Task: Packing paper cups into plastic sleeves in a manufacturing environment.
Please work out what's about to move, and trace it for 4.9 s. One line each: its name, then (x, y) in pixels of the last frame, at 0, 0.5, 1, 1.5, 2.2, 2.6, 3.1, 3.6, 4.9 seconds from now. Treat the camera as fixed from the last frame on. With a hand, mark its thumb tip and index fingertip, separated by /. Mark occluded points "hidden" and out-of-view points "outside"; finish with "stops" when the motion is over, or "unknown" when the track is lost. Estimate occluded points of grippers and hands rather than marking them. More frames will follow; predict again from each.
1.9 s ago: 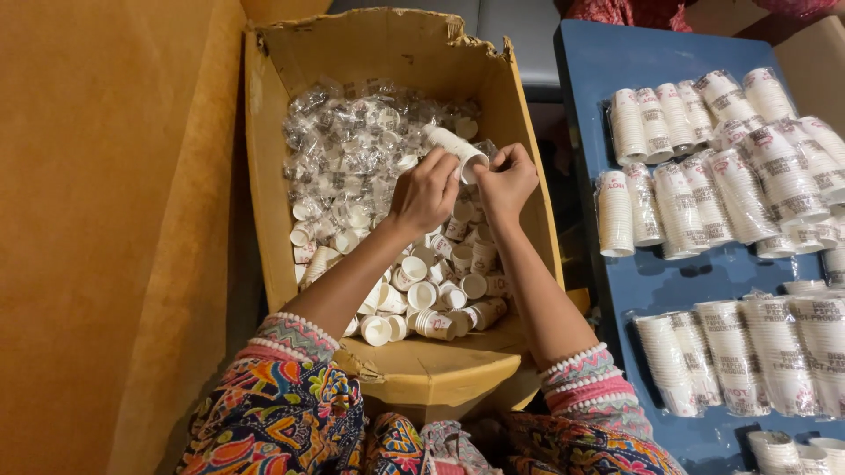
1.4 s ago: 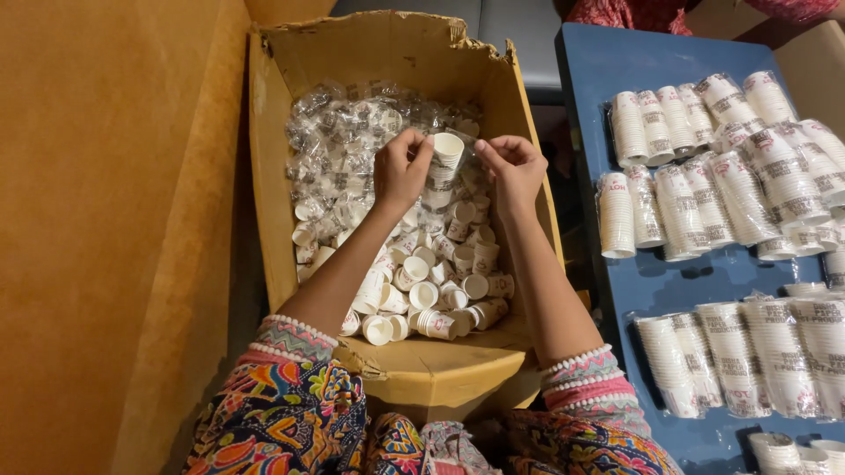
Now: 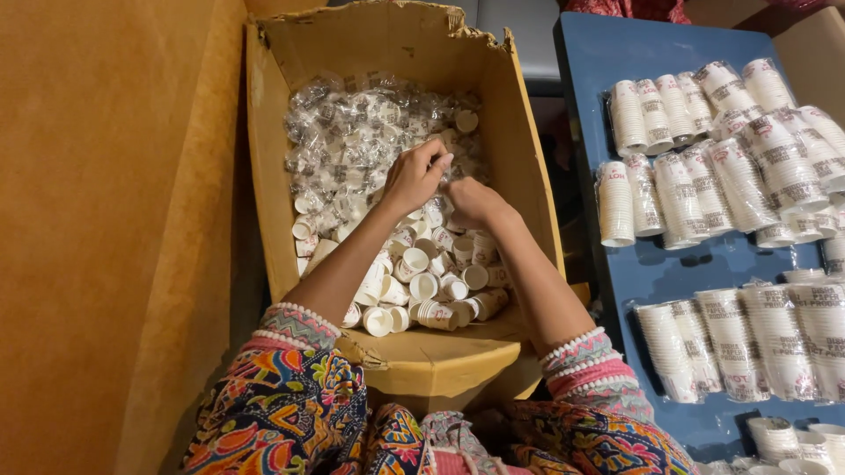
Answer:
stack of paper cups in clear plastic sleeve: (440, 182) (425, 180) (435, 155) (429, 171) (439, 153) (439, 166) (440, 149) (485, 134) outside
left hand: (448, 155)/(440, 158) (437, 143)/(434, 156) (445, 198)/(427, 124) (402, 192)/(422, 151) (444, 184)/(444, 132) (437, 189)/(440, 148) (426, 177)/(433, 122) (433, 134)/(416, 118) (432, 172)/(412, 155)
right hand: (462, 214)/(449, 199) (422, 206)/(435, 197) (433, 175)/(435, 173) (475, 141)/(485, 117) (474, 145)/(478, 124) (457, 166)/(451, 167) (436, 172)/(440, 147) (486, 173)/(505, 106) outside

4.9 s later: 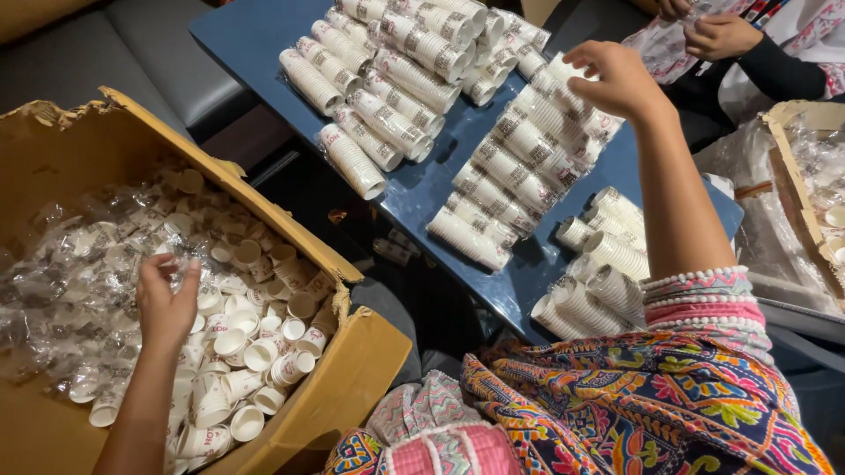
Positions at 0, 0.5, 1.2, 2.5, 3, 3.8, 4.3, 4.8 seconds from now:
short stack of white paper cups: hidden hidden hidden hidden hidden (223, 277) (158, 260) (167, 270)
left hand: (186, 260)/(158, 258) (260, 337)/(258, 307) (245, 322)/(244, 297) (245, 302)/(220, 266) (226, 315)/(226, 307) (219, 290)/(217, 273) (154, 267)/(161, 271) (138, 273)/(157, 257)
right hand: (572, 83)/(569, 60) (277, 242)/(247, 218) (277, 307)/(252, 290) (249, 255)/(234, 244) (251, 265)/(241, 260) (236, 290)/(225, 283) (248, 319)/(227, 296) (228, 332)/(219, 333)

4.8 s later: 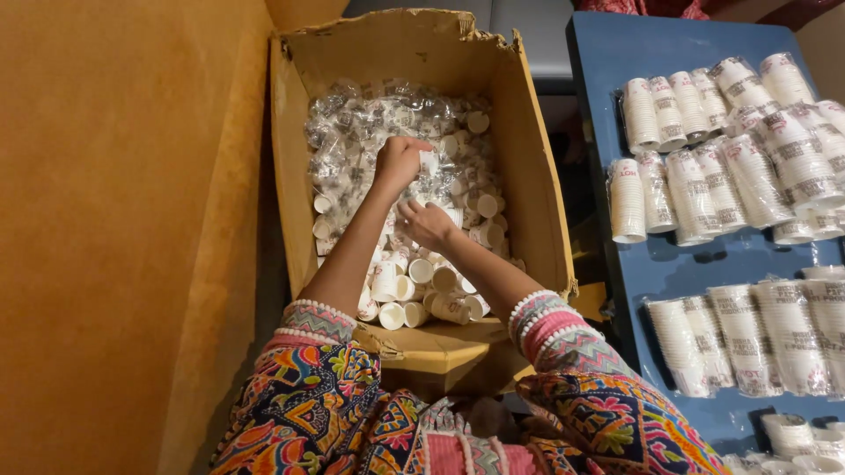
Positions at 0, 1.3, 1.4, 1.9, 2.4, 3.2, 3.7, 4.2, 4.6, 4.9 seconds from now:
short stack of white paper cups: (426, 161) (439, 153) (448, 163) (446, 159) (436, 149) (429, 145) (435, 155) (447, 154) (450, 152) (407, 132)
white paper cup with red print: hidden (442, 185) (451, 186) (473, 162) hidden hidden hidden hidden hidden hidden
left hand: (411, 149)/(428, 147) (449, 165)/(442, 143) (455, 171)/(447, 150) (455, 162)/(435, 146) (445, 148)/(440, 153) (426, 129)/(423, 136) (441, 144)/(431, 151) (436, 133)/(433, 145) (443, 134)/(445, 142) (400, 119)/(401, 121)
right hand: (409, 234)/(401, 229) (435, 215)/(443, 191) (452, 190)/(458, 179) (487, 142)/(482, 151) (454, 151)/(448, 155) (441, 193)/(443, 180) (450, 184)/(445, 130) (444, 168)/(452, 139) (475, 129)/(469, 120) (412, 214)/(404, 195)

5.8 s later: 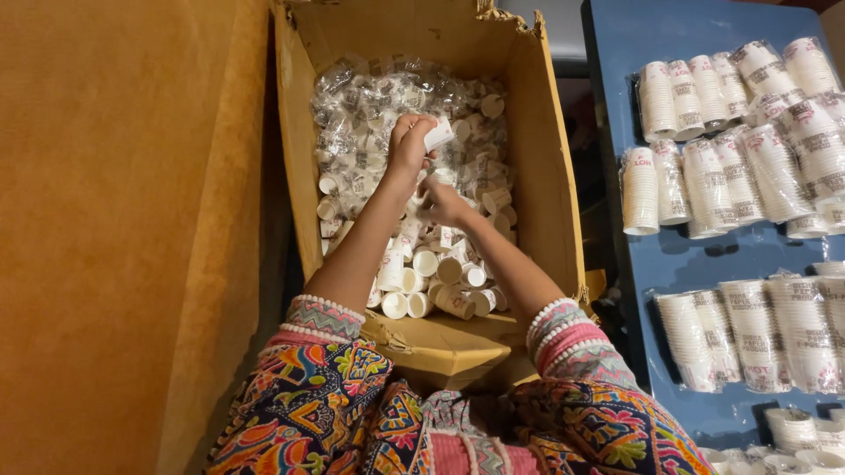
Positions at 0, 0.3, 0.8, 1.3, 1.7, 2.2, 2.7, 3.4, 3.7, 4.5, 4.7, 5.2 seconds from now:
short stack of white paper cups: (437, 133) (442, 148) (451, 143) (438, 131) (443, 139) (443, 152) (444, 154) (441, 130) stops
left hand: (429, 123)/(428, 123) (440, 133)/(434, 135) (437, 121)/(438, 132) (433, 107)/(430, 121) (440, 115)/(435, 128) (444, 134)/(439, 142) (440, 128)/(441, 136) (443, 120)/(440, 125) (446, 122)/(444, 126) stops
right hand: (426, 210)/(423, 189) (467, 158)/(475, 146) (476, 135)/(475, 119) (434, 213)/(429, 187) (446, 231)/(442, 200) (447, 184)/(455, 153) (450, 156)/(443, 140) (448, 190)/(443, 181) (427, 213)/(429, 212) (440, 193)/(447, 187) (443, 188)/(448, 182) (444, 212)/(444, 207)

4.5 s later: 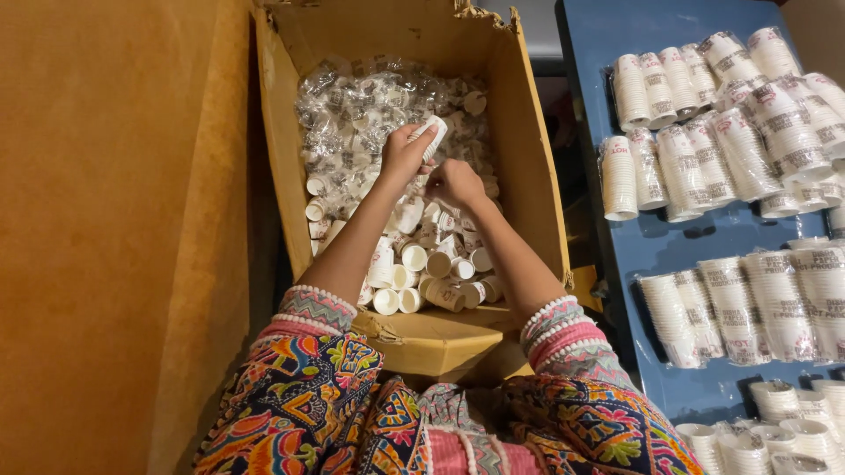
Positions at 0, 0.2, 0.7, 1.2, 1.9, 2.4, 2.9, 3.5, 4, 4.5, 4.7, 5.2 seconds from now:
left hand: (433, 129)/(430, 130) (432, 127)/(429, 130) (435, 128)/(429, 130) (438, 128)/(431, 128) (439, 131)/(431, 131) (438, 130)/(428, 131) (441, 132)/(432, 131) (446, 127)/(436, 124) (446, 129)/(439, 127) (444, 143)/(440, 137) (438, 134)/(436, 130) (435, 137)/(430, 128)
right hand: (428, 196)/(434, 189) (430, 190)/(434, 184) (433, 214)/(432, 209) (427, 203)/(421, 187) (428, 211)/(432, 211) (425, 195)/(428, 185) (412, 230)/(409, 224) (423, 229)/(414, 215) (457, 153)/(459, 143) (475, 131)/(484, 121) (468, 140)/(476, 131) (451, 145)/(467, 138)

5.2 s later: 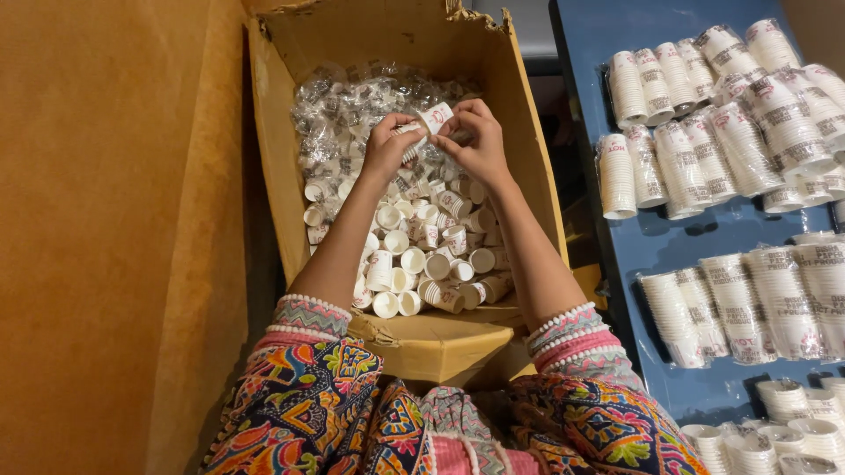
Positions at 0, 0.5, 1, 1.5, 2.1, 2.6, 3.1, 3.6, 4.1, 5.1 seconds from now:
short stack of white paper cups: (411, 139) (412, 131) (418, 133) (419, 139) (419, 135) (412, 133) (420, 140) (420, 140) (416, 143) (427, 160)
white paper cup with red print: (437, 119) (421, 125) hidden hidden hidden hidden hidden hidden hidden hidden
left hand: (419, 131)/(415, 123) (417, 119)/(412, 118) (423, 120)/(414, 120) (425, 128)/(416, 127) (424, 121)/(420, 122) (423, 123)/(412, 120) (432, 130)/(417, 127) (431, 131)/(419, 129) (428, 132)/(416, 130) (430, 146)/(420, 145)
right hand: (434, 138)/(450, 131) (441, 138)/(443, 133) (400, 226)/(396, 222) (433, 185)/(437, 174) (442, 141)/(451, 127) (425, 202)/(409, 190) (441, 207)/(438, 203) (445, 202)/(444, 197) (449, 219)/(449, 202) (434, 175)/(431, 149)

